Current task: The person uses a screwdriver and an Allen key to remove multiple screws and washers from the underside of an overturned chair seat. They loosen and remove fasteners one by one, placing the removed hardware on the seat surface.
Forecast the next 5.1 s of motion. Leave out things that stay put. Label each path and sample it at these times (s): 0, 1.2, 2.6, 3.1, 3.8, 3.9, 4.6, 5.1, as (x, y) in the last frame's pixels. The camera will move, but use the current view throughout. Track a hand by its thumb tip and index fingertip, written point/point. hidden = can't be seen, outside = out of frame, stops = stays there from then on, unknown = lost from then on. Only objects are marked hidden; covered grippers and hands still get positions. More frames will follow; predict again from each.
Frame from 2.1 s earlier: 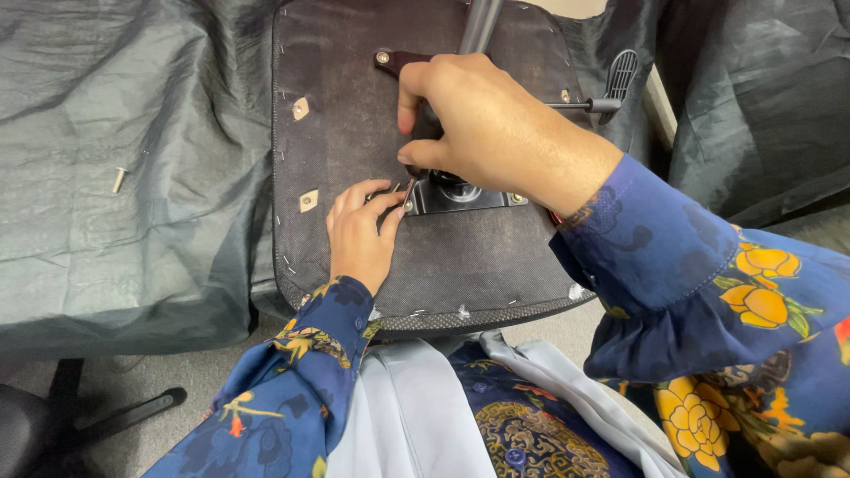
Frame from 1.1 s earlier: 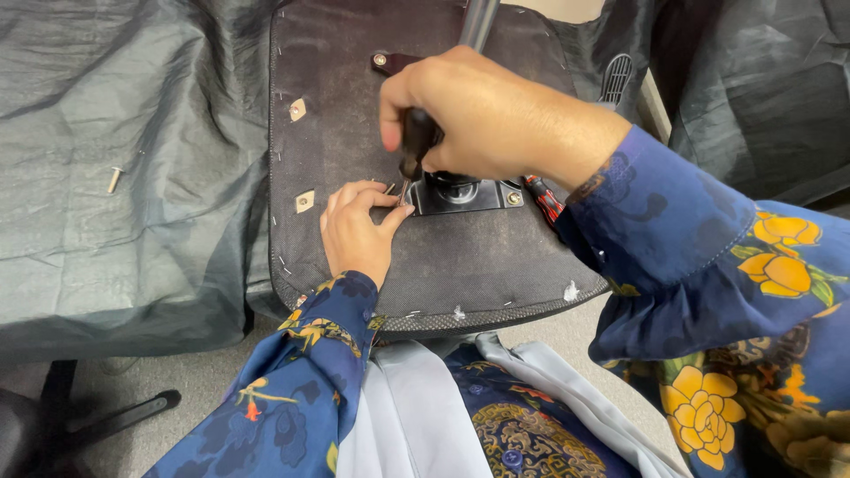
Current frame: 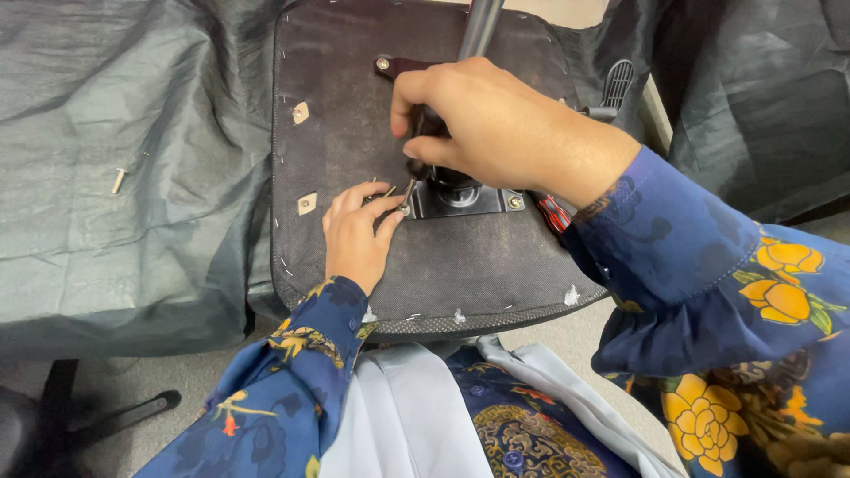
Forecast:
black-handled screwdriver: (421, 149) (424, 148) (421, 150) (447, 174) (444, 207) (436, 214) stops
right hand: (411, 155)/(407, 124) (417, 160)/(413, 127) (423, 165)/(409, 142) (478, 185)/(444, 160) (458, 245)/(452, 209) (451, 252)/(448, 215) (442, 249)/(441, 229) (442, 250)/(441, 231)

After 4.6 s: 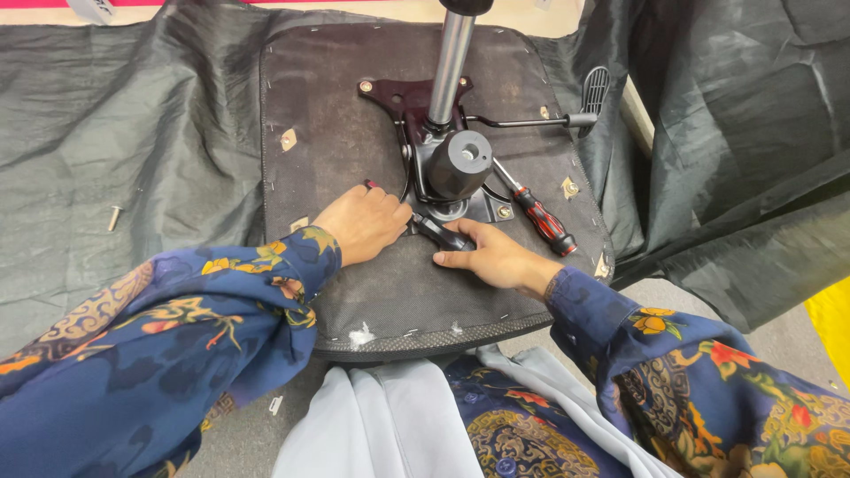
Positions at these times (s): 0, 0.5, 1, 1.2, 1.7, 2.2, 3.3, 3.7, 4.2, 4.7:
left hand: (401, 230)/(393, 220) (399, 234)/(387, 218) (383, 231)/(392, 214) (379, 225)/(391, 212) (394, 237)/(393, 214) (375, 232)/(365, 195) (379, 235)/(369, 203) stops
right hand: (437, 259)/(435, 239) (436, 260)/(435, 241) (433, 249)/(436, 238) (435, 251)/(437, 239) (448, 258)/(450, 216) (386, 239)/(395, 218) (390, 228)/(399, 215) (391, 230)/(393, 217) (394, 230)/(394, 229) (388, 228)/(401, 215)

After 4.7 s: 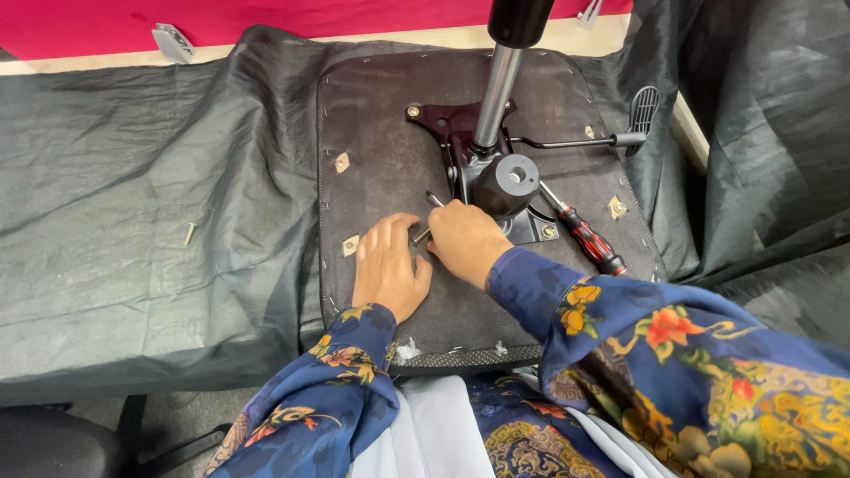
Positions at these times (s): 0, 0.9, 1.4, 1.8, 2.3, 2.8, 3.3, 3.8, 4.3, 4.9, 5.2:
red and black screwdriver: (575, 224) (570, 214) (613, 174) (566, 171) (482, 191) (469, 184) (443, 179) (444, 182) (434, 183) (437, 186) (430, 188)
left hand: (419, 258)/(413, 219) (433, 252)/(430, 233) (439, 247)/(433, 234) (439, 247)/(434, 235) (438, 246)/(431, 233) (438, 246)/(430, 233) (436, 248)/(429, 235) (438, 251)/(412, 224) (438, 250)/(409, 223) (438, 251)/(414, 229) (438, 251)/(414, 230)
right hand: (432, 248)/(444, 234) (559, 223)/(564, 209) (630, 194)/(648, 172) (596, 170)/(629, 141) (473, 197)/(486, 173) (456, 192)/(466, 163) (420, 188)/(437, 154) (430, 208)/(425, 160) (424, 214)/(407, 170) (410, 218)/(408, 174) (431, 202)/(392, 170)

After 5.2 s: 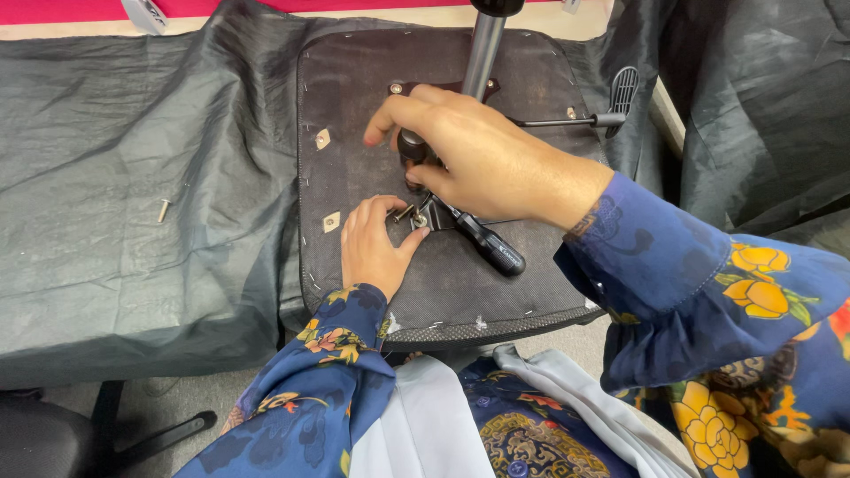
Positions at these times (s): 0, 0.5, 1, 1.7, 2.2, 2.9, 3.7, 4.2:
red and black screwdriver: (416, 159) (424, 158) (461, 153) (492, 216) (501, 231) (491, 241) (481, 246) (565, 222)
silver screw: (420, 220) (420, 221) (419, 218) (423, 226) (408, 212) stops
metal washer: (420, 222) (420, 222) (420, 222) (420, 222) (420, 222) (420, 222) (403, 232) (393, 229)
left hand: (424, 230)/(400, 208) (423, 231)/(402, 209) (418, 226)/(400, 204) (426, 236)/(413, 227) (413, 218)/(402, 214) (396, 220)/(381, 204) (413, 255)/(410, 236) (478, 253)/(473, 246)
right hand: (417, 172)/(377, 136) (415, 171)/(397, 138) (462, 154)/(460, 120) (535, 215)/(527, 206) (544, 229)/(528, 226) (531, 245)/(514, 243) (519, 251)/(503, 243) (619, 202)/(619, 196)

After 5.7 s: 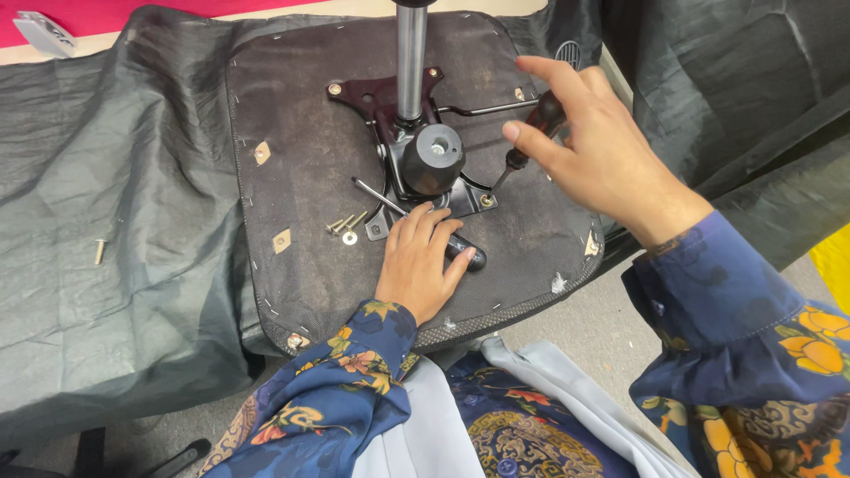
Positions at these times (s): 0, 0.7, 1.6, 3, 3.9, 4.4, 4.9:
red and black screwdriver: (523, 149) (519, 150) (530, 144) (550, 140) (549, 154) (544, 154) (550, 150)
silver screw: (487, 200) (488, 199) (492, 201) (518, 192) stops
left hand: (471, 253)/(457, 224) (469, 251)/(457, 223) (468, 251)/(455, 225) (470, 246)/(439, 201) (469, 246)/(436, 203) stops
right hand: (521, 130)/(525, 72) (524, 114)/(545, 88) (540, 126)/(553, 102) (550, 126)/(550, 92) (551, 129)/(557, 103) (544, 123)/(557, 98) (552, 116)/(566, 96)

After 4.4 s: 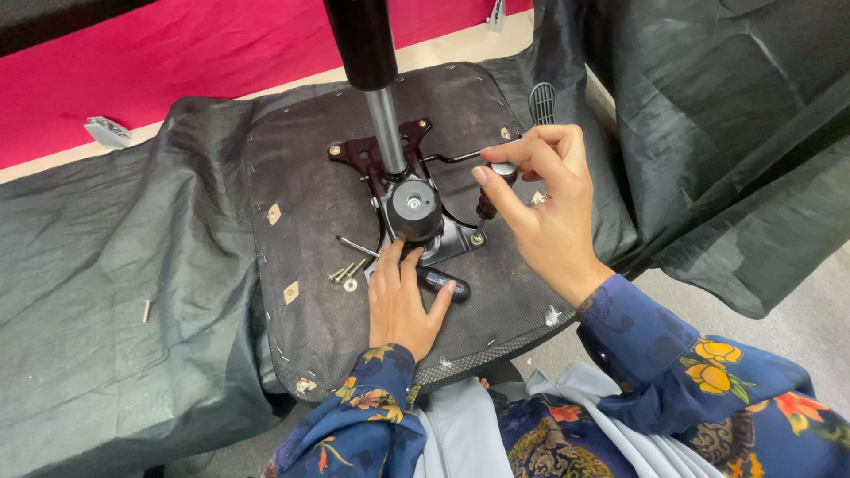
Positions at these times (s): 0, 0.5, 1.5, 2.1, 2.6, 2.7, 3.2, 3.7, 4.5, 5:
right hand: (485, 175)/(491, 153) (490, 169)/(498, 151) (494, 177)/(500, 153) (500, 176)/(506, 148) (491, 176)/(494, 154) (494, 168)/(496, 147) (490, 168)/(489, 147) (493, 165)/(503, 144) (498, 158)/(497, 139) (491, 155)/(491, 130)

